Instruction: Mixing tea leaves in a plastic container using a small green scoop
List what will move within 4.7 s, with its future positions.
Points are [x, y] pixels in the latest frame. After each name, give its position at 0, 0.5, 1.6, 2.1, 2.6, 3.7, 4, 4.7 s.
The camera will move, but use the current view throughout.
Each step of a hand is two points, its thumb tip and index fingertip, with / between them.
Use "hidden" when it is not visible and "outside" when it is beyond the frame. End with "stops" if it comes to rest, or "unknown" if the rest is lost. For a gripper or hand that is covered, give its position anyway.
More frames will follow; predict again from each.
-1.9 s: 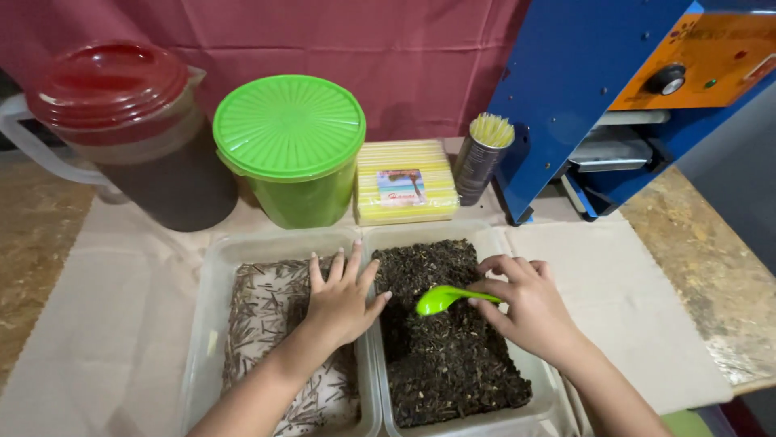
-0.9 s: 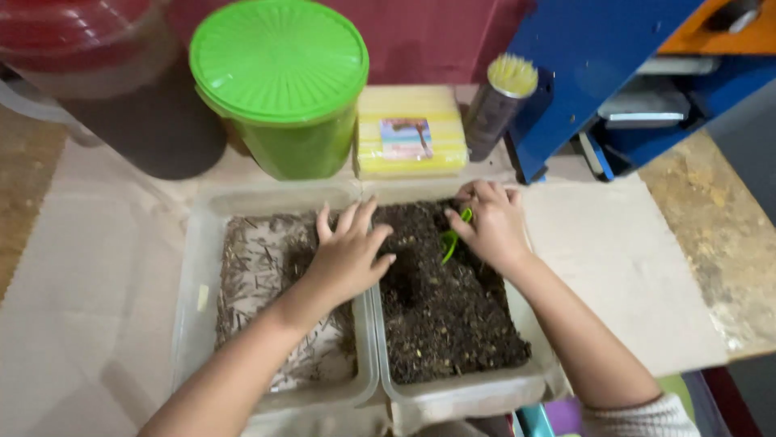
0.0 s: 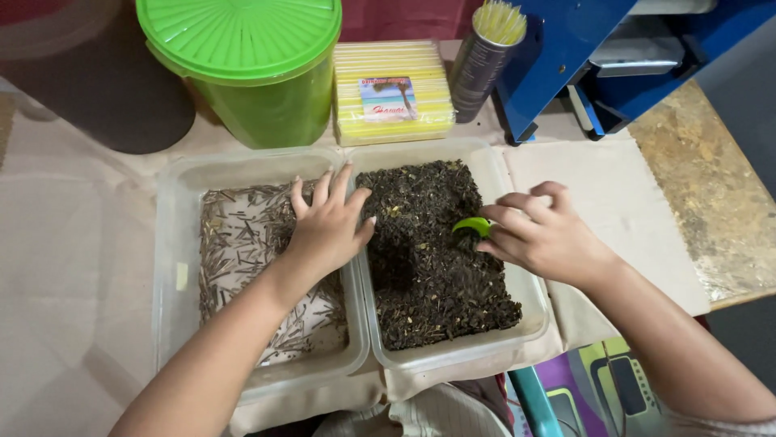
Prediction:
small green plastic scoop: [477, 226] [451, 231] [465, 227] [455, 263] [474, 205] [447, 201] [433, 203] [411, 193]
left hand: [369, 221]/[365, 197] [370, 223]/[366, 199] [369, 221]/[367, 203] [370, 220]/[367, 205] [373, 222]/[369, 203] [372, 222]/[372, 203] [374, 222]/[372, 204] [367, 230]/[370, 229]
right hand: [475, 242]/[498, 233] [455, 217]/[482, 221] [470, 177]/[476, 201] [442, 224]/[465, 245] [474, 211]/[504, 207] [454, 218]/[480, 207] [440, 207]/[461, 208] [420, 176]/[440, 181]

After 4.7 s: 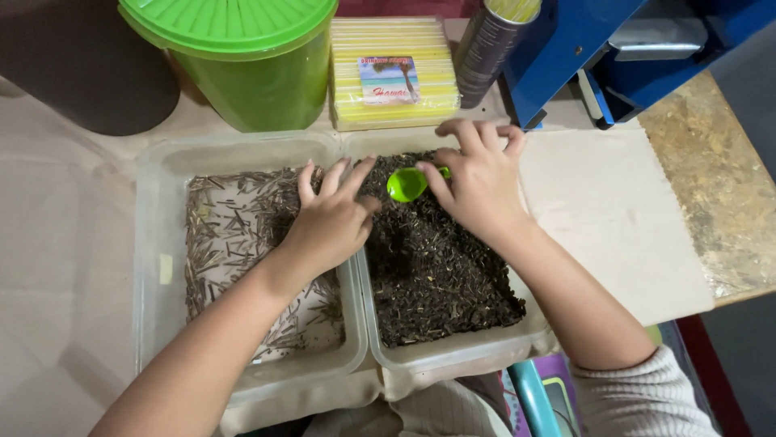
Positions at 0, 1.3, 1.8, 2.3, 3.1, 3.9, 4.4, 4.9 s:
left hand: [366, 221]/[370, 220] [396, 218]/[392, 205] [380, 182]/[372, 189] [372, 211]/[382, 197] [390, 226]/[394, 219] [384, 222]/[391, 217] [385, 227]/[390, 220] [394, 228]/[398, 212]
right hand: [424, 164]/[445, 170] [443, 148]/[444, 165] stops

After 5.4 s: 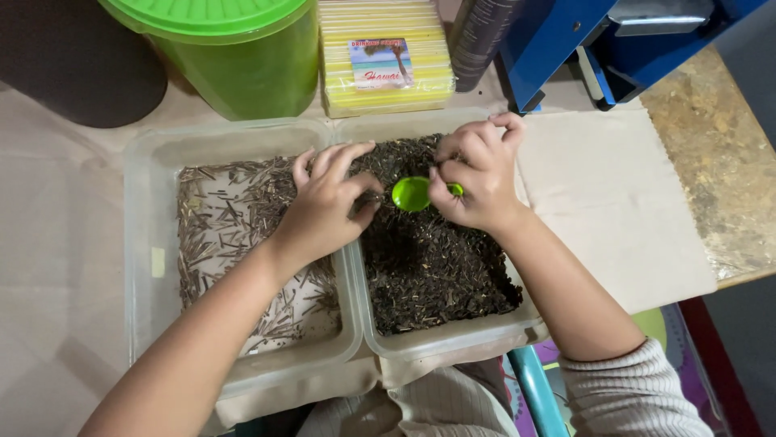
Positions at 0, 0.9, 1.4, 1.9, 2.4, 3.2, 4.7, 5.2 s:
small green plastic scoop: [418, 193] [418, 200] [414, 186] [403, 207] [402, 208] [398, 234] [428, 189] [429, 197]
left hand: [373, 207]/[376, 195] [375, 246]/[386, 231] [379, 249]/[381, 245] [382, 252]/[378, 247] [383, 249]/[376, 249] [365, 232]/[361, 222] [375, 217]/[376, 210] [379, 228]/[396, 222]
right hand: [429, 167]/[448, 182] [420, 159]/[438, 174] [411, 159]/[436, 170] [397, 184]/[421, 185] [394, 192]/[421, 192] [394, 203]/[409, 211] [460, 133]/[455, 160] [457, 141]/[453, 169]

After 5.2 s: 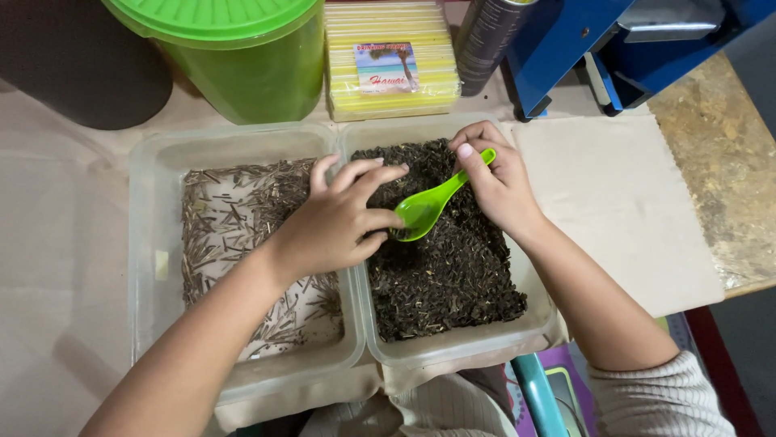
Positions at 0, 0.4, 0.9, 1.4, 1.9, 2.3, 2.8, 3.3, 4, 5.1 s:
small green plastic scoop: [433, 203] [431, 211] [431, 192] [440, 181] [410, 209] [412, 219] [440, 152] [437, 237] [445, 159] [435, 187]
left hand: [382, 234]/[399, 228] [389, 247]/[396, 240] [379, 202]/[374, 201] [325, 186]/[319, 163] [371, 202]/[337, 159] [366, 204]/[338, 158] [363, 204]/[338, 162] [362, 207]/[337, 161] [363, 206]/[338, 159] [388, 227]/[399, 213]
right hand: [462, 147]/[457, 174] [455, 152]/[453, 180] [457, 161]/[463, 173] [451, 183]/[462, 173] [422, 198]/[438, 197] [422, 203]/[443, 205] [452, 156]/[462, 149] [446, 252]/[450, 238] [460, 163]/[471, 159] [461, 167]/[457, 174]

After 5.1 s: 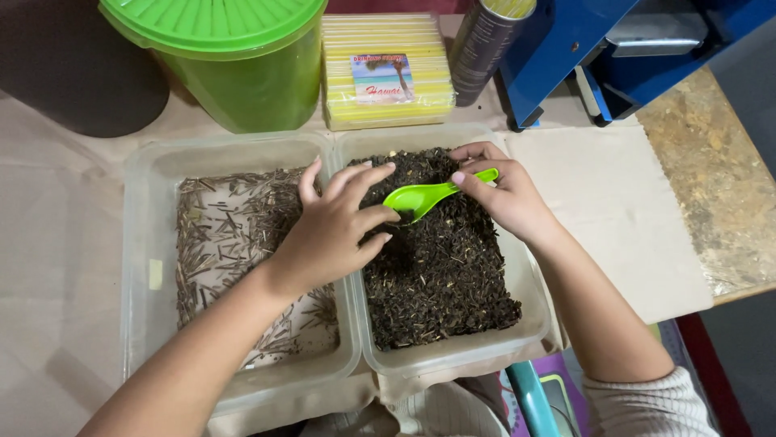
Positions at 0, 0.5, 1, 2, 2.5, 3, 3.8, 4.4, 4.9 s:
small green plastic scoop: [430, 195] [426, 196] [443, 154] [442, 221] [440, 223] [439, 225] [440, 215] [453, 155] [462, 190]
left hand: [384, 235]/[395, 222] [382, 231]/[389, 224] [382, 233]/[384, 225] [386, 238]/[386, 229] [386, 244]/[392, 240] [397, 256]/[405, 246] [395, 242]/[393, 240] [327, 191]/[320, 173] [363, 215]/[345, 175]
right hand: [456, 177]/[452, 184] [451, 180]/[446, 184] [454, 172]/[465, 157] [454, 202]/[471, 209] [460, 194]/[465, 207] [460, 193]/[465, 207] [464, 188]/[470, 197] [450, 173]/[466, 154] [460, 216]/[479, 189]

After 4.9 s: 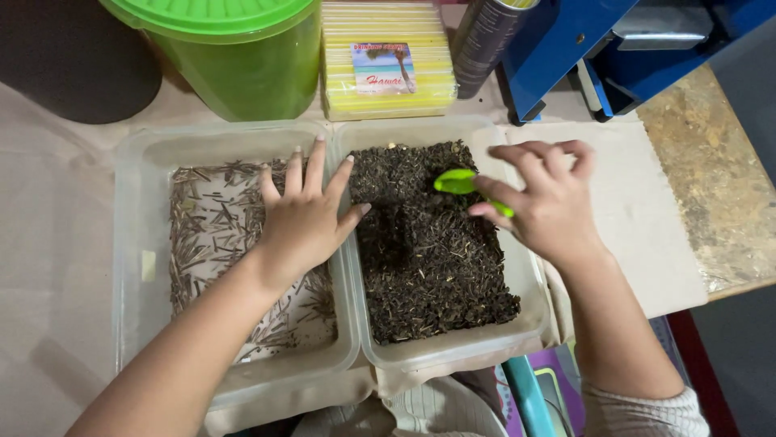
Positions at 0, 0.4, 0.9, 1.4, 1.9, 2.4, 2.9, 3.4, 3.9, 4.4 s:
small green plastic scoop: [466, 183] [472, 156] [466, 172] [481, 218] [453, 227] [460, 178] [473, 195] [455, 181] [453, 193] [419, 146]
right hand: [464, 209]/[483, 182] [470, 170]/[492, 153] [457, 176]/[484, 169] [478, 225]/[506, 226] [443, 236]/[462, 228] [469, 173]/[484, 171] [483, 185]/[501, 184] [468, 176]/[478, 171] [454, 177]/[471, 180] [425, 157]/[433, 141]

